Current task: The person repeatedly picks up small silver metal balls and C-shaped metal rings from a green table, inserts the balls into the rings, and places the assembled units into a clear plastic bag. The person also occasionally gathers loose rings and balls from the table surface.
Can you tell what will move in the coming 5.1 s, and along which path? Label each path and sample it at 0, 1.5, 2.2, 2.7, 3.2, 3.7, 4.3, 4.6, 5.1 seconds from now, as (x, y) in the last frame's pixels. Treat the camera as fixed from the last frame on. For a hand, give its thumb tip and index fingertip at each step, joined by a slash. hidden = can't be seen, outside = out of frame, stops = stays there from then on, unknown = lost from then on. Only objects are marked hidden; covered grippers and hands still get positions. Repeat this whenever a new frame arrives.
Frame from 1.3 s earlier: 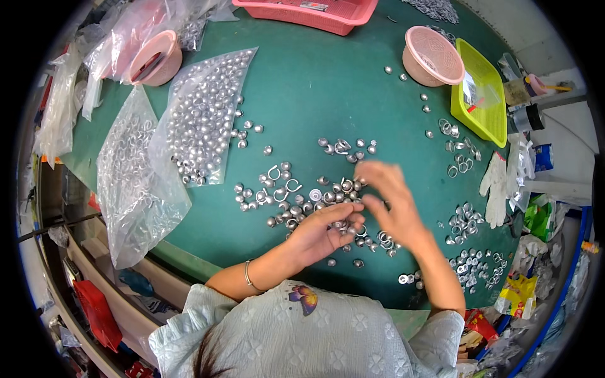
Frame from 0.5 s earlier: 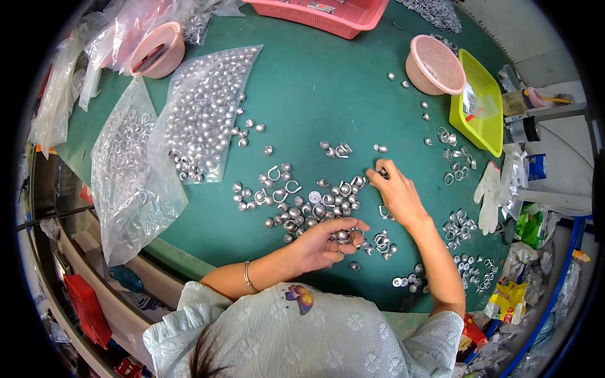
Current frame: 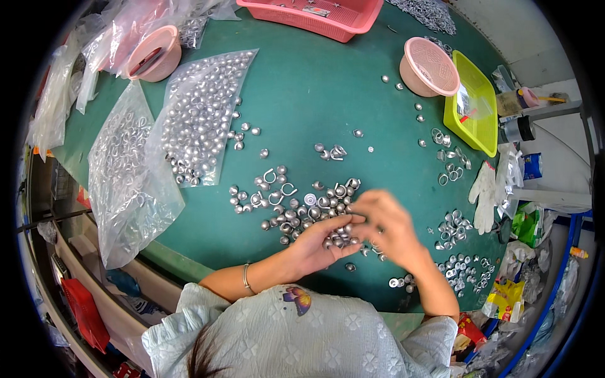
handful of silver balls: (340, 237) (335, 234) (331, 229) (326, 225) (327, 223) (311, 222) (188, 178) hidden hidden
left hand: (343, 215)/(357, 218) (341, 211)/(356, 215) (337, 207)/(351, 208) (327, 199)/(346, 205) (325, 200)/(345, 204) (310, 190)/(327, 192) (170, 167)/(175, 153) (176, 126)/(170, 111) (183, 152)/(190, 123)
right hand: (361, 224)/(360, 204) (350, 160)/(347, 154) (356, 171)/(363, 166) (334, 157)/(338, 148) (310, 158)/(310, 146) (321, 219)/(306, 205) (287, 189)/(281, 175) (285, 167)/(282, 155) (253, 148)/(250, 117)

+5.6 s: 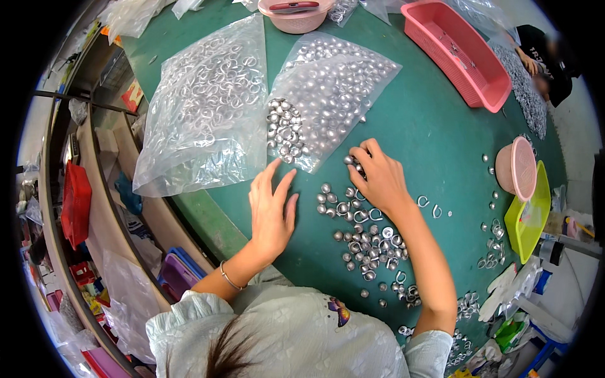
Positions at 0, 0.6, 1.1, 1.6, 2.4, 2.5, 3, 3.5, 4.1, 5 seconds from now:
handful of silver balls: (355, 163) (363, 163) (397, 181) (391, 200) (390, 270) (393, 280) (391, 315) (369, 310) (398, 319) hidden
left hand: (290, 195)/(293, 170) (294, 131)/(294, 112) (290, 142)/(285, 125) (298, 163)/(296, 154) (377, 257)/(391, 242) (380, 260)/(393, 246) (379, 291)/(388, 283) (367, 316)/(378, 305) (375, 301)/(392, 280) (363, 280)/(381, 269)
right hand: (348, 169)/(354, 155) (359, 168)/(360, 158) (407, 164)/(393, 162) (408, 192)/(388, 180) (378, 274)/(387, 250) (384, 279)/(391, 258) (408, 298)/(387, 302) (385, 294)/(372, 293) (391, 307)/(391, 305) (448, 306)/(455, 306)

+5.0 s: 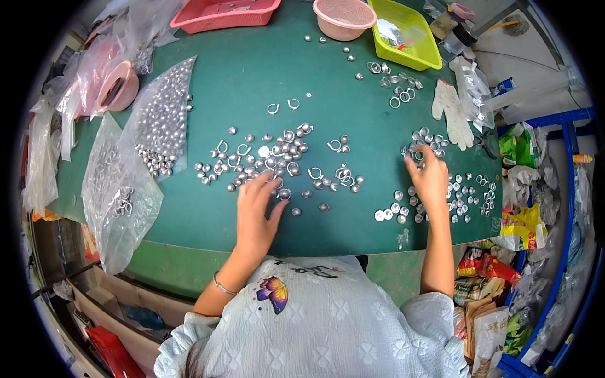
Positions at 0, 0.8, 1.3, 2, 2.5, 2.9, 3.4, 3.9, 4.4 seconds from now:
handful of silver balls: hidden (304, 249) (294, 258) (292, 247) (286, 256) (284, 252) (283, 240) (166, 178) hidden
left hand: (284, 204)/(281, 181) (311, 221)/(325, 230) (305, 233)/(314, 250) (292, 223)/(307, 227) (294, 235)/(305, 243) (290, 229)/(301, 235) (282, 213)/(299, 212) (148, 171)/(153, 161) (156, 120)/(156, 106)
right hand: (405, 161)/(412, 155) (311, 260)/(299, 239) (309, 216)/(311, 188) (292, 232)/(293, 222) (272, 196)/(269, 180) (288, 180)/(290, 168) (284, 246)/(272, 234) (298, 168)/(298, 141) (266, 167)/(261, 144)

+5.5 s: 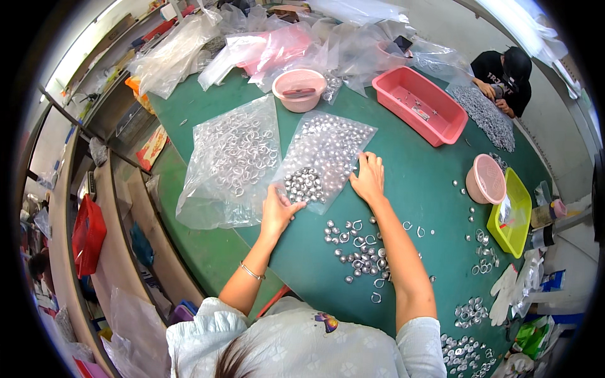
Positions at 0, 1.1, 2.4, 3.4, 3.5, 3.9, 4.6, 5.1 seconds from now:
clear plastic bag of silver balls: (323, 159) (328, 147) (326, 141) stops
left hand: (305, 203)/(284, 188) (295, 156)/(299, 173) (288, 142)/(296, 149) (336, 243)/(351, 225) (337, 242)/(352, 225) (334, 244)/(348, 235) (337, 248)/(337, 242) (332, 250)/(334, 243)
right hand: (353, 173)/(360, 156) (326, 192)/(338, 174) (367, 200)/(372, 194) (382, 242)/(385, 238) (376, 246)/(381, 240) (420, 233)/(411, 232) (378, 235)/(376, 234) (359, 244)/(372, 235)

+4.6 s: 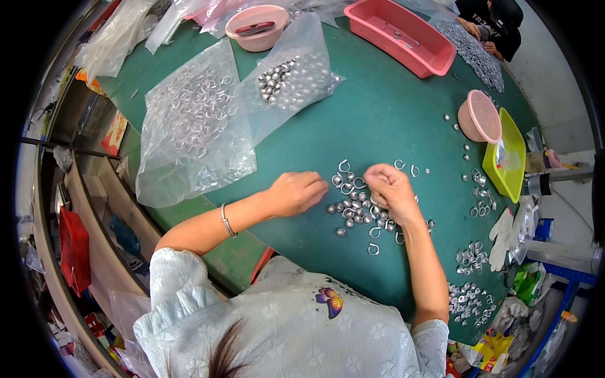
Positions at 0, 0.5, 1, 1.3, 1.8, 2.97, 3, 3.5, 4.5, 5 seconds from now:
handful of silver balls: hidden hidden hidden hidden (315, 195) hidden hidden (343, 216) (337, 213) (326, 194)
small bunch of silver balls: hidden hidden (363, 176) (380, 190) (373, 196) (373, 220) (373, 220) (376, 233) (383, 250) (395, 211)
C-shaped silver ring: hidden hidden hidden (364, 178) (362, 184) (359, 216) (359, 216) (365, 225) hidden hidden
left hand: (321, 197)/(321, 190) (317, 200)/(317, 192) (319, 193)/(313, 186) (315, 196)/(311, 190) (324, 166)/(332, 177) (353, 215)/(351, 213) (353, 216)/(351, 214) (359, 221)/(360, 216) (363, 209)/(359, 211) (331, 195)/(331, 189)
right hand: (368, 179)/(366, 177) (347, 190)/(359, 177) (352, 182)/(357, 180) (370, 178)/(367, 180) (371, 187)/(361, 189) (361, 222)/(363, 210) (361, 223)/(364, 211) (367, 238)/(372, 233) (378, 235)/(364, 242) (377, 205)/(375, 204)

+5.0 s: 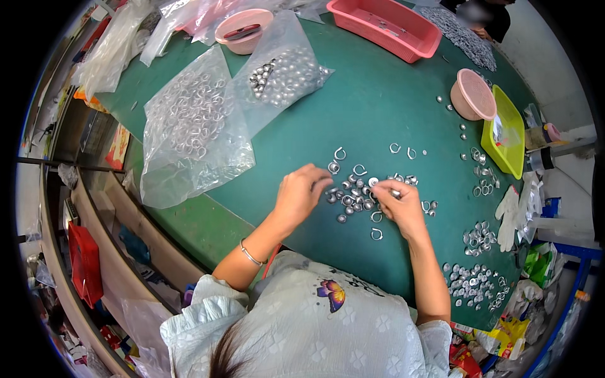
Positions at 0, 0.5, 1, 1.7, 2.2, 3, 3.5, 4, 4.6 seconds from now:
handful of silver balls: (324, 180) (315, 167) (335, 242) (337, 244) (335, 241) (338, 255) (304, 219) (248, 95) hidden
small bunch of silver balls: (394, 193) (379, 173) hidden hidden hidden hidden hidden hidden hidden
left hand: (329, 183)/(329, 177) (332, 165)/(333, 167) (343, 216)/(354, 222) (344, 223)/(357, 231) (338, 217)/(355, 222) (347, 235)/(357, 240) (304, 194)/(318, 192) (252, 75)/(266, 75) (264, 65)/(271, 54)
right hand: (376, 189)/(374, 189) (362, 173)/(360, 173) (340, 245)/(333, 234) (366, 186)/(364, 175) (366, 207)/(361, 194) (459, 266)/(462, 260) (475, 264)/(475, 261) (455, 256)/(455, 251) (430, 218)/(432, 204)

